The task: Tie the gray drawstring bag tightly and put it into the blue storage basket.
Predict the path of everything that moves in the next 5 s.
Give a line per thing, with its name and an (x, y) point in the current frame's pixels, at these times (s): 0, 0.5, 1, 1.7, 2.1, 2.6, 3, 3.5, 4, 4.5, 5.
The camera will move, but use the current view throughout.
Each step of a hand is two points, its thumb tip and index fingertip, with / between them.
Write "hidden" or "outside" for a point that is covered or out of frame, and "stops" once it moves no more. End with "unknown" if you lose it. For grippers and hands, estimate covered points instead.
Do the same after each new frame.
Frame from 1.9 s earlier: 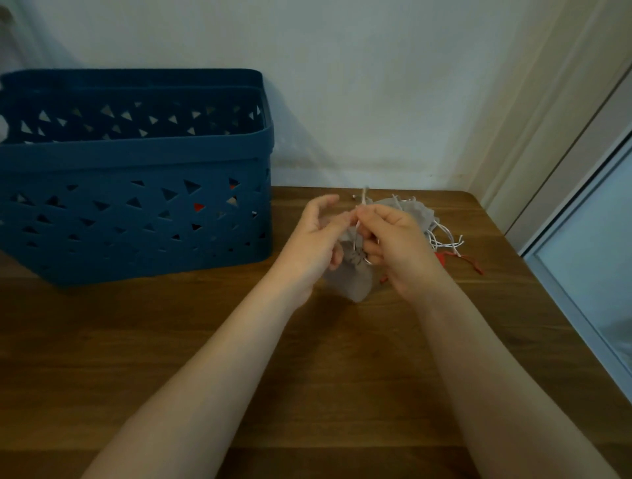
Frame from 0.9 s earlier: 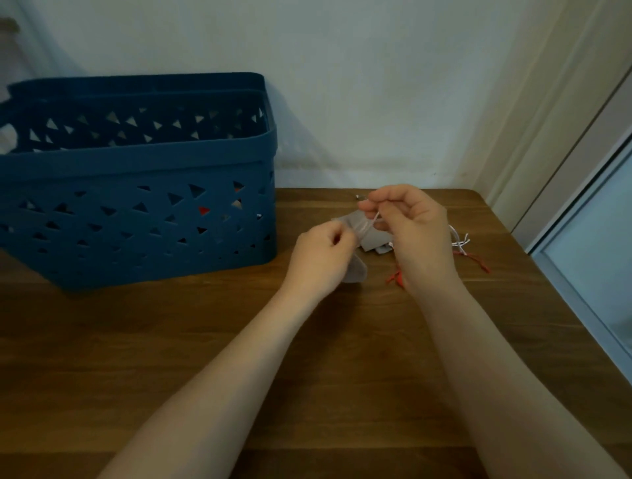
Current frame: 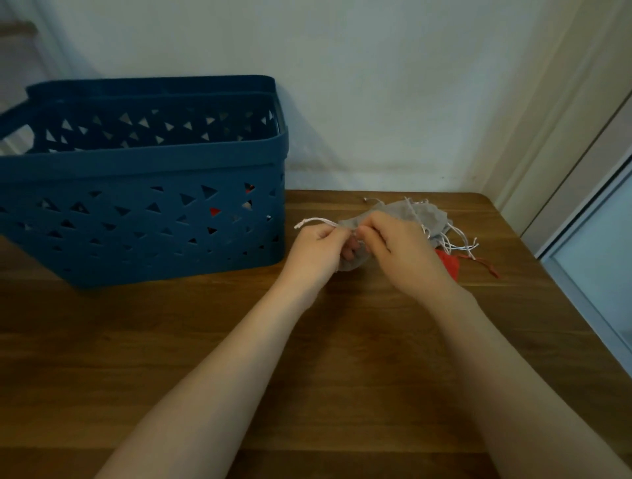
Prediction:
gray drawstring bag: (354, 257) (355, 259) (358, 267) (351, 274) (353, 272) (360, 270) (362, 261) (343, 271) (360, 269) (370, 282) (356, 263)
left hand: (349, 223)/(358, 245) (350, 235)/(359, 244) (352, 241)/(359, 245) (349, 231)/(357, 225) (349, 236)/(357, 230) (342, 231)/(348, 229) (335, 222)/(346, 222) (317, 224)/(333, 231) (319, 219)/(330, 232) (352, 235)/(354, 259) (349, 231)/(359, 252)
right hand: (357, 226)/(356, 237) (362, 231)/(358, 233) (360, 238)/(358, 239) (353, 240)/(348, 237) (366, 232)/(375, 249) (379, 210)/(373, 217) (372, 230)/(361, 202) (388, 240)/(386, 251) (405, 206)/(402, 224) (364, 195)/(355, 221) (349, 234)/(336, 225)

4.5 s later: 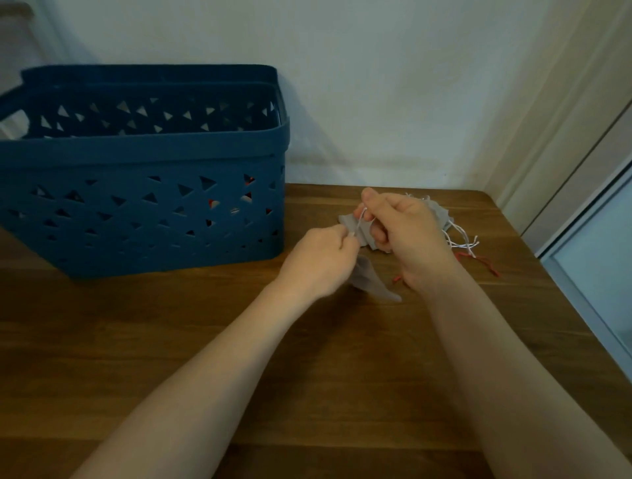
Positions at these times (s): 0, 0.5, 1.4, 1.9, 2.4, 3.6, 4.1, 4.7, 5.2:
gray drawstring bag: (369, 278) (355, 259) (352, 257) (353, 271) (355, 277) (341, 253) (333, 206) (352, 196) (344, 107)
left hand: (352, 230)/(354, 255) (350, 226)/(359, 247) (337, 217)/(353, 230) (346, 231)/(354, 239) (347, 236)/(350, 236) (340, 214)/(342, 215) (359, 221)/(376, 218) (366, 205)/(375, 179) (344, 133)/(337, 134)
right hand: (365, 189)/(356, 216) (349, 229)/(336, 220) (355, 223)/(352, 228) (352, 232)/(349, 234) (352, 244)/(347, 247) (343, 219)/(342, 223) (372, 214)/(367, 221) (382, 208)/(376, 208) (378, 131)/(362, 132)

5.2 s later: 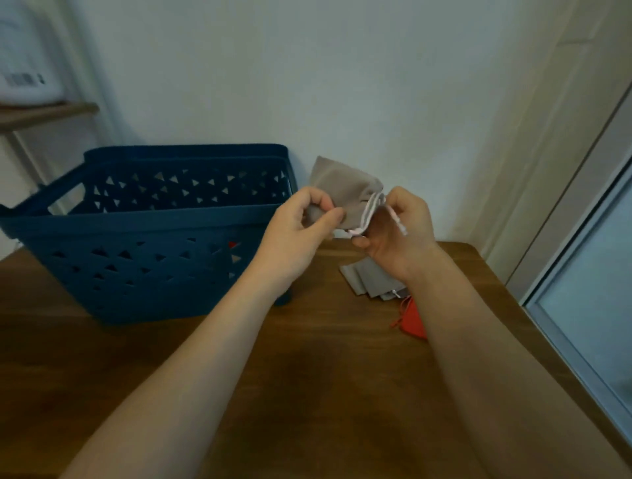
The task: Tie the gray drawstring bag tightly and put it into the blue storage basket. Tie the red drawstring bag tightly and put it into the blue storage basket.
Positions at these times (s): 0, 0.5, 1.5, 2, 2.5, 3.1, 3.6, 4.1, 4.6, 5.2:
red drawstring bag: (414, 320) (414, 320) (417, 307) (390, 297) (346, 308) (368, 294) (363, 316) (364, 319) (366, 317) (367, 309)
left hand: (344, 208)/(339, 209) (265, 183)/(259, 199) (397, 285)/(415, 271) (385, 281)/(378, 293) (339, 277)/(328, 299) (305, 261)/(310, 273) (312, 260)/(322, 274) (331, 243)/(358, 254) (362, 287)/(370, 289) (347, 272)/(354, 284)
right hand: (370, 206)/(357, 207) (335, 202)/(322, 202) (410, 296)/(412, 285) (378, 277)/(377, 274) (386, 282)/(397, 302) (426, 251)/(425, 260) (397, 260)/(382, 265) (336, 291)/(336, 295) (360, 258)/(347, 269) (392, 263)/(391, 258)

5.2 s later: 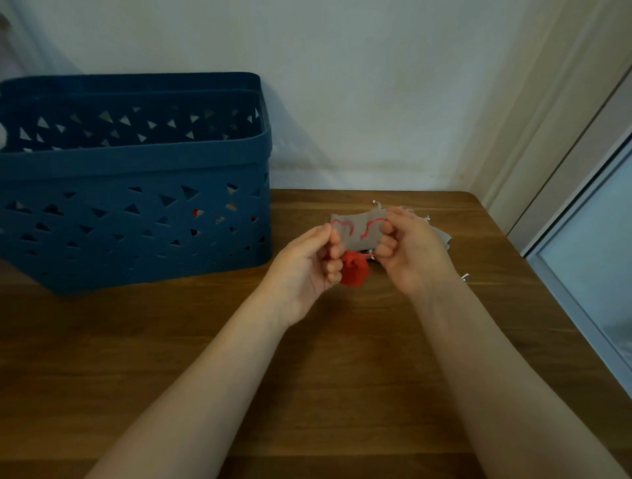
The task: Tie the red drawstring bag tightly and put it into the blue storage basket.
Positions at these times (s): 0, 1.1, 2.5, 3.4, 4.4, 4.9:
red drawstring bag: (354, 269) (347, 262) (340, 259) (337, 275) (334, 293) (328, 301)
left hand: (332, 226)/(340, 240) (333, 230)/(344, 252) (331, 228)/(339, 222) (330, 235)/(340, 229) (306, 241)/(314, 242) (310, 235)/(308, 261)
right hand: (385, 215)/(384, 208) (339, 237)/(332, 239) (339, 238)/(331, 246) (385, 204)/(395, 232) (359, 215)/(346, 230) (322, 263)/(323, 277)

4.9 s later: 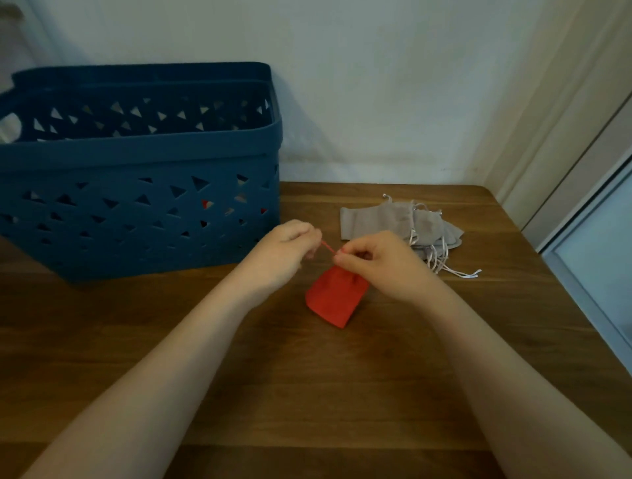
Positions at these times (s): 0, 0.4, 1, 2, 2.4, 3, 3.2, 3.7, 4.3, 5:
red drawstring bag: (337, 294) (337, 277) (350, 274) (348, 280) (354, 278) (339, 277) (329, 278) (334, 271) (341, 261) (360, 256)
left hand: (320, 228)/(318, 254) (333, 226)/(347, 238) (357, 235)/(366, 249) (348, 235)/(340, 264) (336, 225)/(341, 254) (340, 243)/(342, 254) (334, 234)/(337, 233) (334, 225)/(332, 214) (328, 228)/(333, 242) (344, 219)/(352, 235)
right hand: (332, 256)/(332, 271) (353, 228)/(345, 237) (352, 214)/(344, 213) (336, 198)/(340, 164) (325, 246)/(320, 220) (333, 240)/(326, 234) (334, 236)/(332, 238) (344, 234)/(343, 238) (367, 241)/(368, 225) (375, 208)/(379, 198)

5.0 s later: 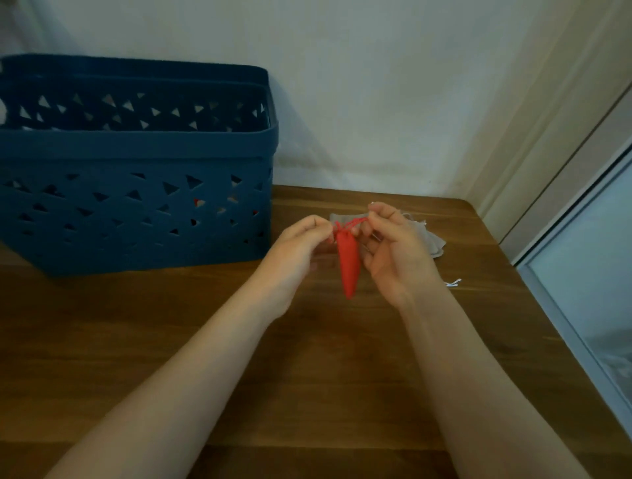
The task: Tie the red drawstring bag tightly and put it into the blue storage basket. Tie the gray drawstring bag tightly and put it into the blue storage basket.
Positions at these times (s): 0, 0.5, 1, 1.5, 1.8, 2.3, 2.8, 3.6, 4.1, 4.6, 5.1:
red drawstring bag: (348, 261) (270, 108) hidden hidden hidden hidden hidden hidden hidden hidden hidden
gray drawstring bag: (357, 221) (357, 221) (357, 221) (376, 226) (372, 225) (365, 256) (355, 269) (366, 265) (331, 292) (352, 289) (340, 287)
left hand: (334, 224)/(341, 240) (252, 73)/(246, 49) (246, 68)/(243, 43) (374, 207)/(381, 215) (360, 224)/(369, 231) (350, 231)/(345, 221) (316, 229)/(301, 256) (286, 202)/(294, 226) (304, 156)/(329, 168) (346, 234)/(356, 257) (318, 228)/(324, 253)
right hand: (364, 215)/(368, 206) (337, 78)/(335, 52) (343, 118)/(339, 102) (391, 223)/(394, 219) (384, 224)/(388, 221) (361, 230)/(356, 224) (376, 253)/(392, 272) (418, 196)/(399, 216) (342, 215)/(332, 237) (348, 212)/(334, 218) (356, 225)/(344, 216)

